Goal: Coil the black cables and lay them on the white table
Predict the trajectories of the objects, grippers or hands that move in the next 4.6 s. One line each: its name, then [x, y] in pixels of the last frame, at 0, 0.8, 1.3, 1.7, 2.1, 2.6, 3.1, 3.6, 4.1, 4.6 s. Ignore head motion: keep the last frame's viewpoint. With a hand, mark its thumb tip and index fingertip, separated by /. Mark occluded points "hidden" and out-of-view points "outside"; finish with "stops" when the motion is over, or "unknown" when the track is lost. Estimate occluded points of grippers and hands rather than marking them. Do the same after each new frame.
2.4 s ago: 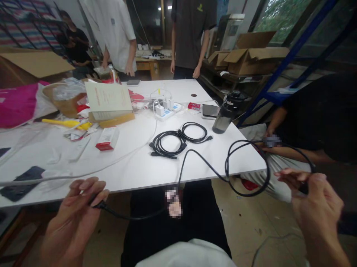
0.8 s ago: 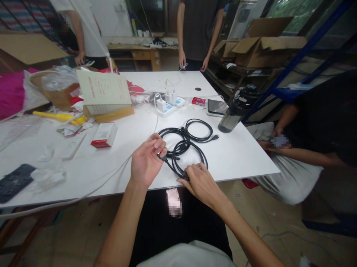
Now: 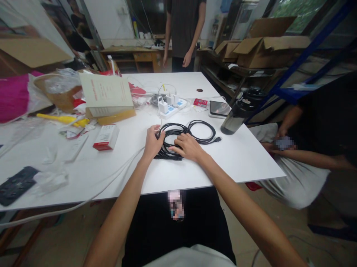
black cable: [202, 131] [202, 131] [202, 131] [202, 131] [202, 131] [202, 131] [202, 131] [201, 129] [203, 113] [216, 132]
left hand: [164, 131]/[161, 126] [160, 139]/[162, 129] [159, 132]/[162, 127] [159, 130]/[162, 128] [161, 131]/[164, 129] [177, 131]/[181, 130] [201, 149]/[199, 137] [203, 134]/[205, 134] [198, 100]/[200, 106] [196, 108]/[196, 116]
right hand: [168, 149]/[176, 147] [171, 163]/[175, 154] [173, 210]/[168, 206] [174, 220]/[172, 212] [184, 217]/[174, 212] [185, 208]/[176, 203] [185, 210]/[175, 207] [184, 211]/[173, 203] [184, 212]/[172, 204] [189, 202]/[190, 193]

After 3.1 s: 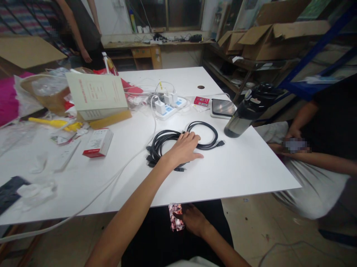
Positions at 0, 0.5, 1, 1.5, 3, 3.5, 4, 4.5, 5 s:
black cable: [203, 134] [202, 132] [204, 115] [221, 149] [222, 184] [200, 188] [184, 159] [172, 144] [167, 142]
left hand: [202, 156]/[200, 142] [204, 138]/[206, 138] [196, 101]/[199, 108] [189, 121]/[190, 130] [92, 166]/[109, 148] [183, 170]/[191, 160] [154, 138]/[173, 137] [160, 142]/[164, 133] [154, 144]/[158, 131]
right hand: [185, 219]/[175, 214] [185, 219]/[173, 211] [184, 221]/[172, 211] [189, 216]/[189, 204] unknown

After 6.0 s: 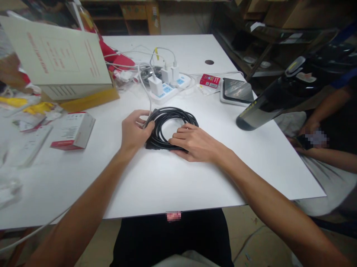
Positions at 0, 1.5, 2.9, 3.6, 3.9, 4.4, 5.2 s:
black cable: hidden [171, 134] [173, 131] [182, 120] [188, 115] [196, 109] [198, 110]
black cable: [173, 126] [172, 128] [173, 126] [184, 117] [190, 111] [199, 106] [199, 105]
bundle of coiled black cables: hidden [171, 138] [173, 137] [181, 124] [187, 119] [195, 113] [197, 114]
left hand: [153, 122]/[153, 115] [159, 122]/[162, 111] [136, 109]/[134, 99] [136, 108]/[138, 103] stops
right hand: [173, 150]/[174, 148] [186, 131]/[179, 114] [215, 101]/[209, 93] [173, 141]/[184, 133] [178, 133]/[190, 128] [183, 126]/[194, 120] [188, 117]/[193, 120]

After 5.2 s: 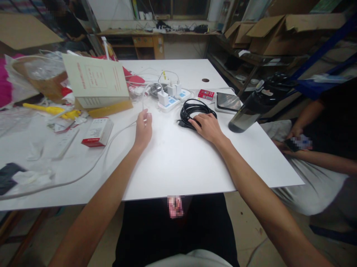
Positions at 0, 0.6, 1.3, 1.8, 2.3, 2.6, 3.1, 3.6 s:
black cable: [198, 112] [198, 111] [197, 109] [213, 116] [248, 133] [217, 169] [211, 211] [182, 198]
left hand: [150, 114]/[149, 111] [151, 114]/[150, 110] [151, 114]/[150, 111] [155, 115]/[157, 112] [175, 181]/[201, 176] [142, 202]/[150, 201] [33, 217]/[12, 221] [156, 171]/[151, 178]
right hand: [189, 121]/[193, 124] [189, 120]/[195, 125] [195, 114]/[197, 118] unknown

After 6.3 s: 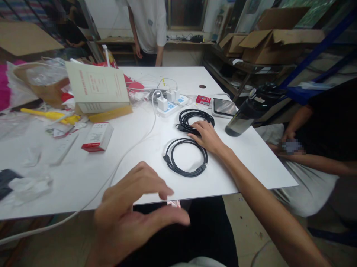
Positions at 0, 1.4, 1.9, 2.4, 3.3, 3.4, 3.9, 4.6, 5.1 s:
black cable: [196, 119] [216, 100] hidden hidden [212, 176] [215, 179] [192, 198] [236, 195] [175, 191]
right hand: [190, 134]/[190, 126] [263, 77]/[231, 94] unknown

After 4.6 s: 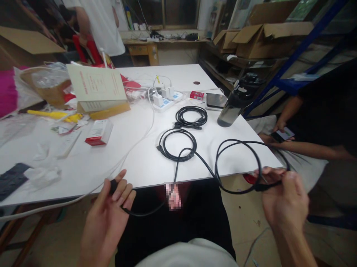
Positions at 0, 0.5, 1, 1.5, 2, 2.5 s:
black cable: [216, 169] [166, 169] [177, 142] [178, 138] stops
left hand: [112, 179]/[122, 173] [145, 152]/[162, 152] [165, 137]/[161, 132] [164, 139]/[164, 132] [169, 144]/[167, 134] [159, 135]/[158, 129]
right hand: [284, 171]/[273, 176] [160, 202]/[165, 197] [168, 165]/[176, 154] [172, 155]/[179, 148] [178, 147]/[181, 143] [183, 124]/[185, 121]

